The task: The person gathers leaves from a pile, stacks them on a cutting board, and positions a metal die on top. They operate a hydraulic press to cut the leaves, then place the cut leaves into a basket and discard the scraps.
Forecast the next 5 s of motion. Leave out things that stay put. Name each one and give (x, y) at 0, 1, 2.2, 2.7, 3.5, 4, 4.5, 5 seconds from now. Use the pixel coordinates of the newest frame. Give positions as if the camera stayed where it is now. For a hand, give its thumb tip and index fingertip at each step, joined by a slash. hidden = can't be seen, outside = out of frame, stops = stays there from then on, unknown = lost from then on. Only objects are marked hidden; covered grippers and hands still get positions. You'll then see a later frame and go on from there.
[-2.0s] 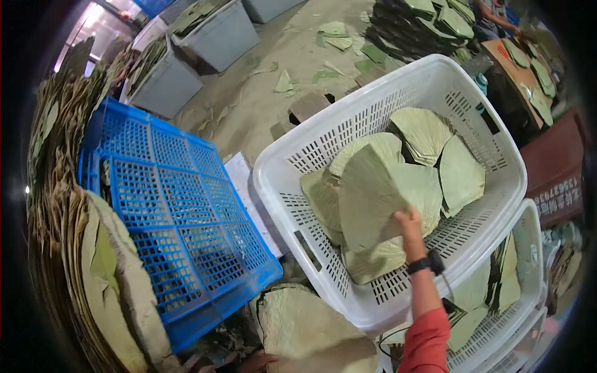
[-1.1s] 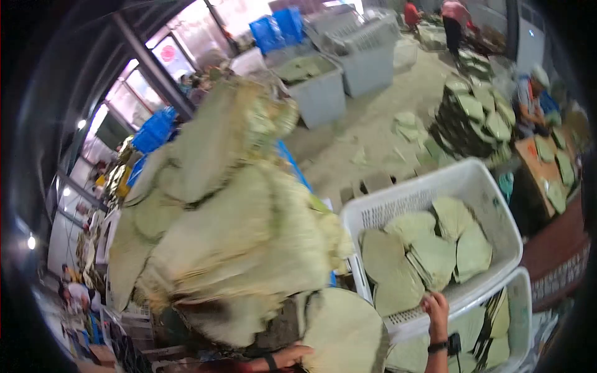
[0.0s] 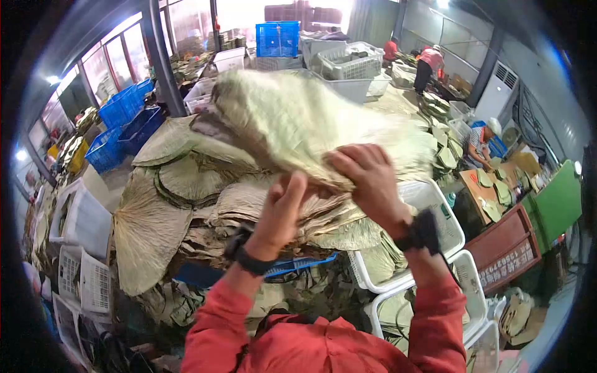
stack of dried lotus leaves: (312, 126) (320, 190) (404, 372) outside outside hidden hidden outside
left hand: (305, 179)/(314, 176) (277, 246)/(287, 204) outside outside outside outside unknown
right hand: (354, 175)/(333, 156) (328, 236)/(318, 196) outside outside outside unknown

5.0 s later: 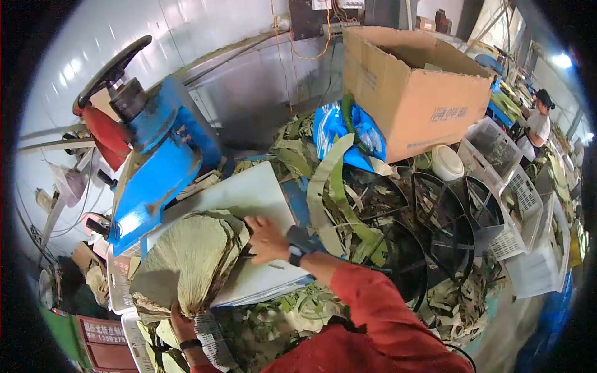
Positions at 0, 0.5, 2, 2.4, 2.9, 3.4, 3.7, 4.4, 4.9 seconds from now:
stack of dried lotus leaves: (188, 259) (211, 246) (194, 260) (202, 254) (205, 257) (207, 255) (210, 254) (221, 253) (221, 253)
fan-shaped metal die: (378, 200) (378, 200) (213, 244) (208, 247) (227, 244) (220, 246) (202, 249) stops
left hand: (176, 305)/(179, 297) (188, 289)/(194, 282) (174, 299)/(183, 290) (173, 269)/(163, 264) (179, 293)/(170, 282) (176, 290)/(160, 276) (180, 275)/(166, 264) (182, 276)/(177, 266) (184, 279)/(176, 267)
right hand: (257, 259)/(257, 242) (331, 239)/(321, 208) (209, 244)/(197, 242) (228, 221)/(228, 199) (231, 227)/(240, 206) (230, 223)/(237, 205) (245, 210)/(246, 205) (332, 221)/(335, 215) (334, 214)/(328, 204)

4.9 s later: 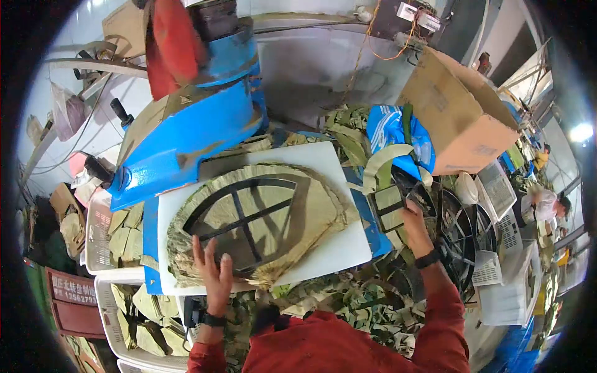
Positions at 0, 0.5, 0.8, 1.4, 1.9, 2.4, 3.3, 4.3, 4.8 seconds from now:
small rectangular metal die: (390, 208) (310, 209) (313, 212) (305, 208) stops
blue press swing arm: (187, 140) (187, 140) (187, 140) (187, 140) (183, 151) (196, 195) (251, 190) (212, 198) (182, 147)
left hand: (224, 257)/(213, 241) (221, 274)/(212, 250) (205, 270)/(200, 246) (82, 182)/(79, 172) (81, 172)/(94, 171) (115, 263)/(107, 245) (177, 269)/(158, 232) (250, 329)/(247, 318) (238, 289)/(238, 286)
right hand: (398, 211)/(393, 200) (317, 218)/(315, 208) (322, 230)/(328, 213) (308, 233)/(316, 218) (274, 288)/(263, 273) (294, 286)/(287, 261) (349, 219)/(330, 191) (245, 287)/(232, 257) (263, 287)/(253, 261)

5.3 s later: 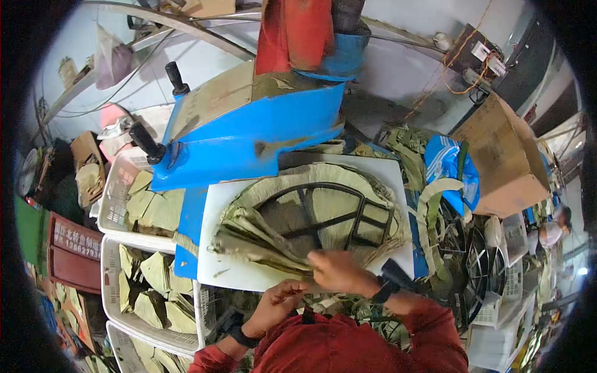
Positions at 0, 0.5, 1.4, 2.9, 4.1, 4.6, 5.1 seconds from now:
stack of dried lotus leaves: (312, 219) (305, 222) (305, 222) (305, 222) (305, 222) (305, 222) (293, 218)
fan-shaped metal die: (310, 222) (310, 222) (310, 222) (310, 222) (310, 222) (304, 223) (295, 215)
small rectangular metal die: (373, 224) (374, 225) (374, 228) hidden (417, 212) stops
leaf offcut scraps: (266, 244) (373, 163) (470, 342) hidden hidden hidden hidden
small rectangular leaf pieces: hidden hidden hidden (369, 227) (542, 163) hidden hidden
left hand: (299, 300)/(306, 288) (353, 252)/(366, 232) (375, 268)/(376, 247) (367, 301)/(363, 291) (403, 293)/(400, 282) (306, 278)/(293, 262) (319, 285)/(303, 266)
right hand: (315, 272)/(315, 259) (393, 234)/(390, 220) (482, 341)/(483, 338) (373, 223)/(378, 207) (554, 169)/(552, 163) (376, 241)/(373, 233) (312, 245)/(319, 234)

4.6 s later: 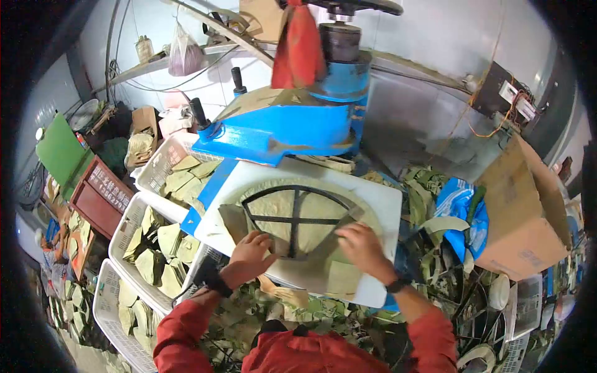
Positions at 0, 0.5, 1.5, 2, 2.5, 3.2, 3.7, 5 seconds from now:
stack of dried lotus leaves: (297, 222) (287, 210) (299, 246) (274, 312) (191, 290) (128, 293) stops
fan-shaped metal die: (297, 220) (285, 207) hidden hidden hidden hidden hidden hidden
left hand: (274, 258)/(270, 241) (278, 260)/(276, 247) (282, 245)/(282, 208) (220, 312)/(227, 287) (149, 302)/(152, 298) (168, 342)/(176, 345) (148, 321)/(153, 320) outside
right hand: (342, 241)/(341, 233) (287, 227)/(294, 219) (370, 335)/(373, 325) (282, 335)/(297, 317) (153, 281)/(155, 274) (97, 271)/(97, 263) (130, 295)/(133, 296) unknown

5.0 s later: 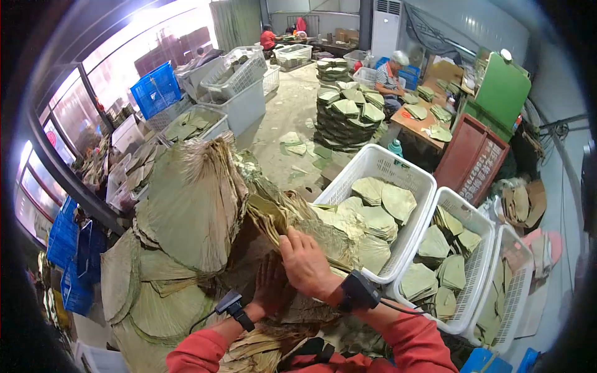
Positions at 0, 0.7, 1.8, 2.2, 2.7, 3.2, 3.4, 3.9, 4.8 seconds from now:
bundle of folded lotus leaves: (312, 228) (306, 265) (502, 340) (434, 341) (403, 325) (398, 338) (401, 353) outside hidden
thin bunch of lotus leaves: hidden hidden (303, 273) (303, 273) (303, 273) (312, 268) (312, 270) (310, 261) hidden
left hand: (295, 284)/(282, 258) (290, 283)/(276, 256) outside/(478, 358) outside/(457, 372) (315, 322)/(303, 279) (311, 318)/(308, 280) (305, 319)/(302, 291) (285, 285)/(286, 283) unknown
right hand: (290, 255)/(287, 237) (304, 238)/(306, 237) outside/(492, 367) outside/(452, 372) (428, 351)/(424, 351) (419, 368)/(414, 369) outside outside unknown

